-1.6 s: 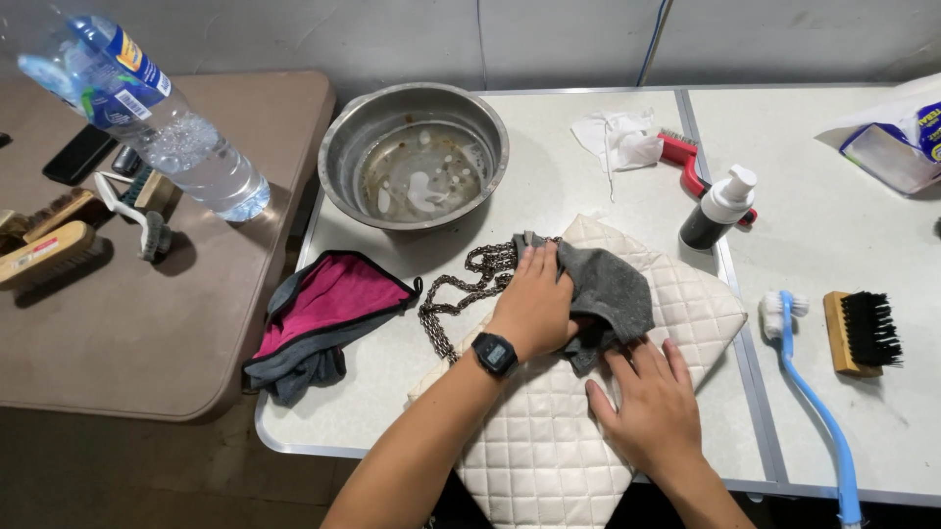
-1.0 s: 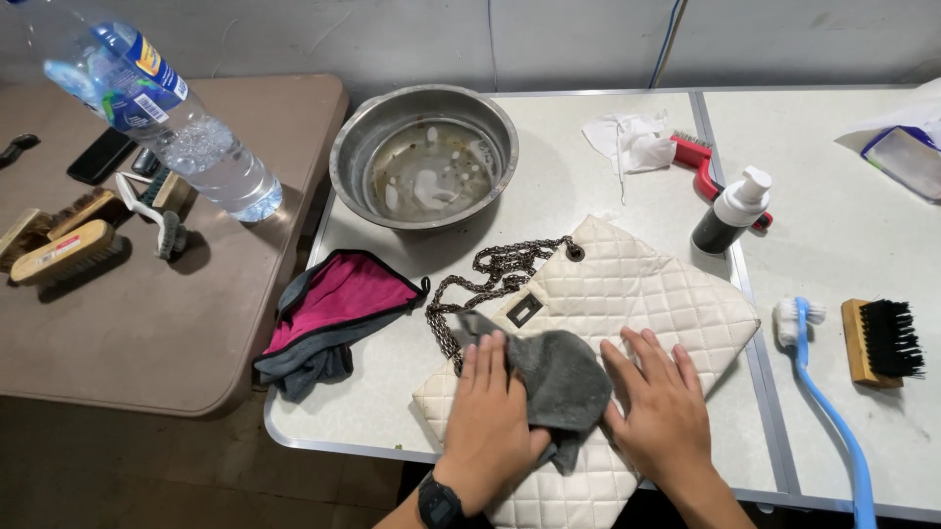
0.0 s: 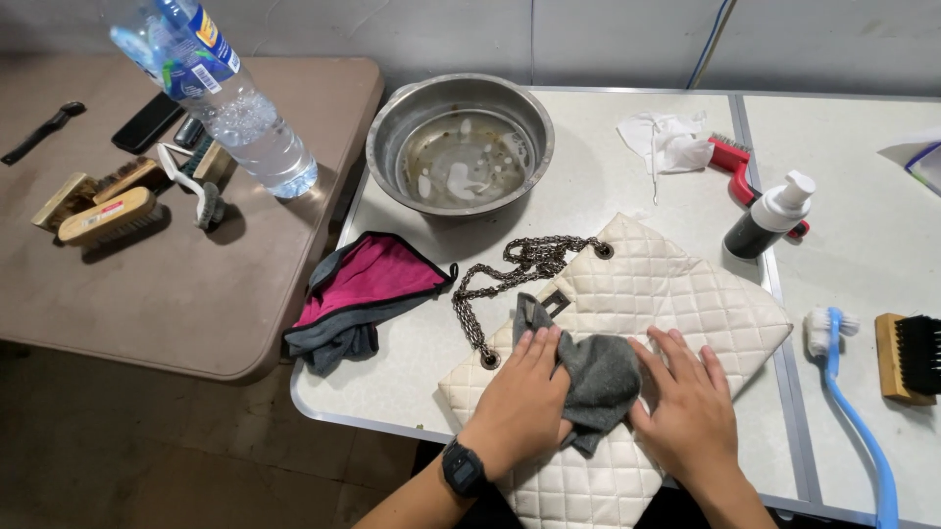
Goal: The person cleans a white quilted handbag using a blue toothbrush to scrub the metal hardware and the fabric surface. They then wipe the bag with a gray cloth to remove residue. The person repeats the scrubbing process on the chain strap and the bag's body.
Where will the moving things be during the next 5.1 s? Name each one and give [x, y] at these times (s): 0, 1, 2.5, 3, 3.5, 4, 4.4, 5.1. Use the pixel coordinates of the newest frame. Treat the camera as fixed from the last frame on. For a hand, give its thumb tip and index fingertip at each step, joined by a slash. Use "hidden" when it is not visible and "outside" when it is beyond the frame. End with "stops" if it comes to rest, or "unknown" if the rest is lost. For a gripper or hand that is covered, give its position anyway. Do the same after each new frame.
gray cloth: [593, 379] [501, 413] [316, 283] stops
white quilted handbag with chain strap: [615, 370] [613, 365] [626, 375] [633, 382] [628, 375] [638, 373] [640, 375] [625, 381]
black and white pump bottle: [767, 217] [767, 217] [767, 217] [767, 217] [682, 259] [573, 346] [572, 349] [750, 242]
left hand: [568, 423]/[561, 373] [462, 445]/[475, 395] [499, 384]/[488, 350] [509, 384]/[495, 355] stops
right hand: [634, 400]/[630, 343] [624, 387]/[631, 344] [771, 377]/[783, 350] [829, 290]/[890, 252] [669, 290]/[676, 211] [571, 364]/[541, 310] [574, 370]/[541, 314] [719, 249]/[785, 161]

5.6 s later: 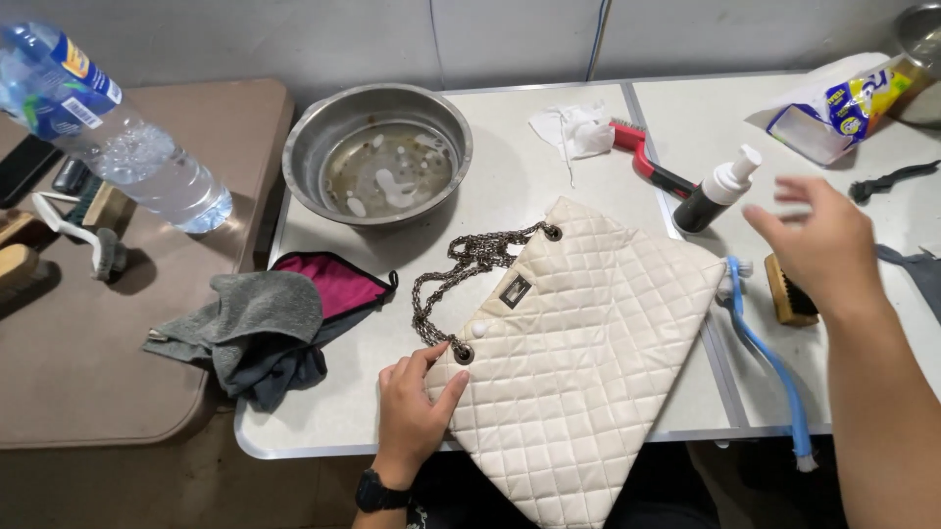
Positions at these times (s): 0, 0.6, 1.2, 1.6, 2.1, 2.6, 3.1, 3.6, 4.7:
long blue brush with white bristles: [766, 357] [678, 355] [574, 377] [566, 375] [566, 366] [568, 377] [561, 383] [563, 379] [582, 362]
right hand: [749, 209]/[778, 185] [679, 354]/[653, 330] [576, 380]/[550, 355] [567, 380]/[538, 354] [565, 366]/[538, 340] [565, 380]/[538, 356] [564, 387]/[531, 366] [567, 384]/[538, 360] [582, 377]/[553, 352]

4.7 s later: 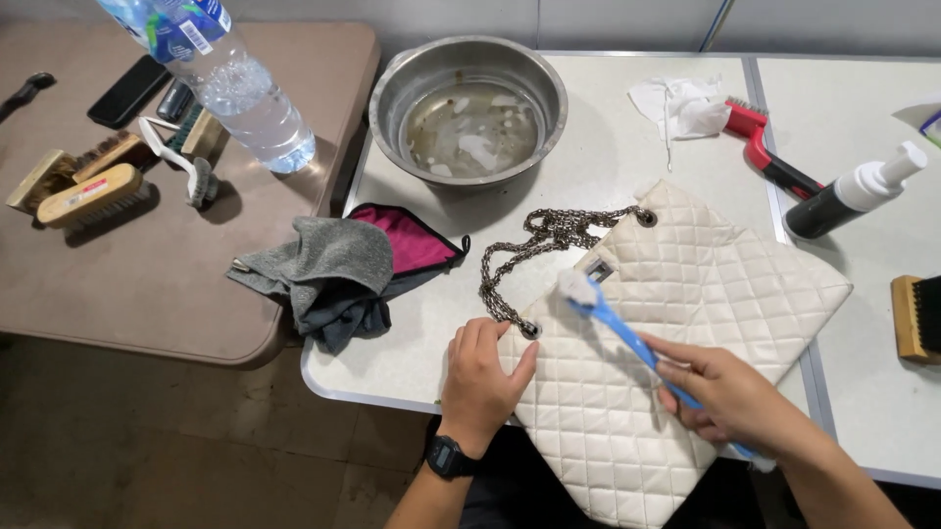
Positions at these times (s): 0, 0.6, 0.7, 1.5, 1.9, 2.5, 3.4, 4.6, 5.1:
long blue brush with white bristles: [659, 366] [659, 371] [642, 379] [649, 368] [646, 368] [602, 401] [610, 405] [657, 366] [647, 379]
left hand: [533, 352]/[509, 334] [545, 358]/[505, 335] [545, 358]/[505, 335] [498, 318]/[491, 314] [493, 355]/[492, 350] [501, 353]/[489, 354] [503, 350]/[488, 363] [504, 353]/[493, 363] [507, 355]/[501, 354]
right hand: [657, 381]/[626, 349] [660, 370]/[629, 336] [641, 386]/[610, 348] [651, 374]/[634, 337] [645, 381]/[633, 335] [603, 404]/[571, 363] [609, 407]/[578, 364] [658, 369]/[629, 329] [647, 382]/[616, 338]

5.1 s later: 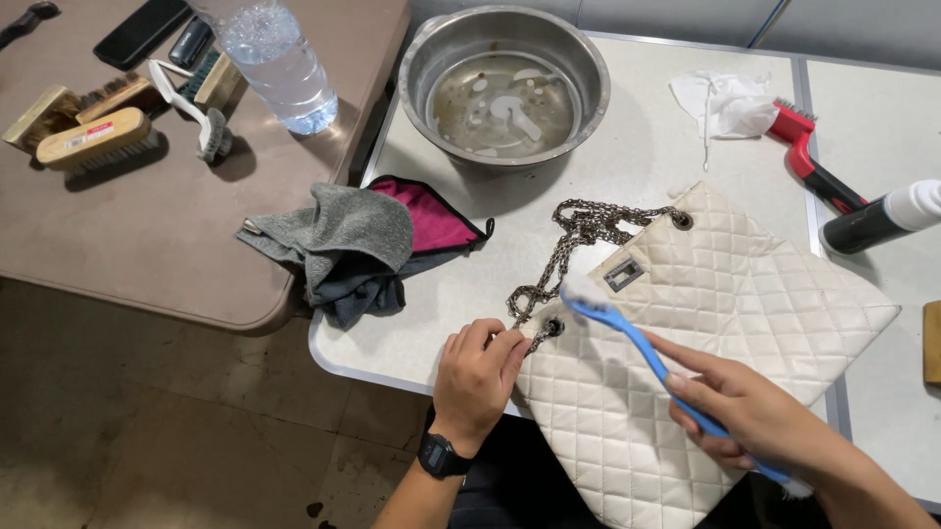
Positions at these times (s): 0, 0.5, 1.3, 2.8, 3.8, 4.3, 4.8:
long blue brush with white bristles: [668, 378] [808, 264] [676, 277] [687, 274] [686, 266] [697, 260] [695, 258]
left hand: [526, 342]/[518, 339] [533, 347]/[518, 341] [542, 351]/[518, 345] stops
right hand: [669, 381]/[637, 333] [705, 294]/[711, 285] [595, 249]/[609, 297] [610, 242]/[613, 294] stops

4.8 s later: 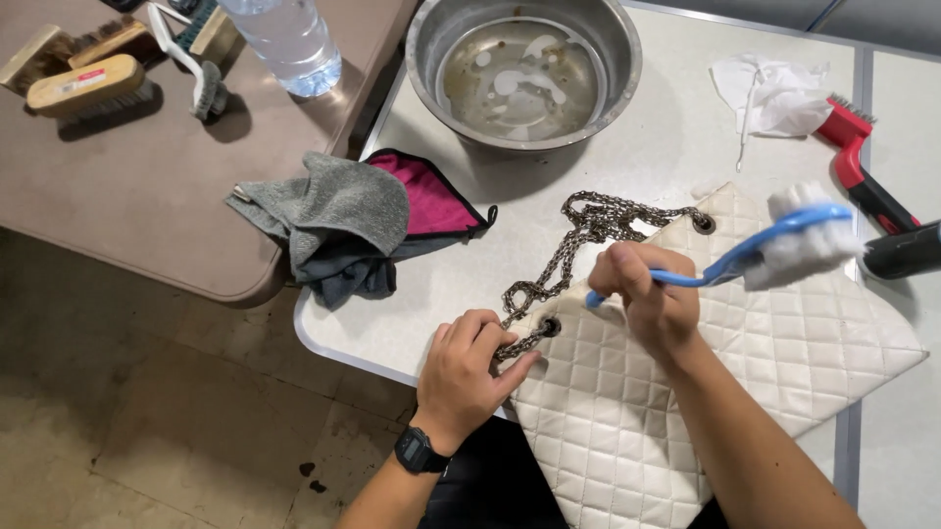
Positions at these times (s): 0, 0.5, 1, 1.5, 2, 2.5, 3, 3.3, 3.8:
white quilted handbag with chain strap: [706, 361] [704, 363] [686, 368] stops
long blue brush with white bristles: [709, 278] [743, 213] [658, 346] [665, 339] [652, 342] [637, 368] [644, 371] [671, 354] [690, 346]
right hand: [617, 249]/[620, 303] [676, 225]/[679, 225] [653, 352]/[684, 388] [658, 344]/[683, 385] [645, 348]/[670, 388] [622, 373]/[651, 410] [636, 378]/[667, 415] [667, 362]/[684, 396] [682, 350]/[714, 394]

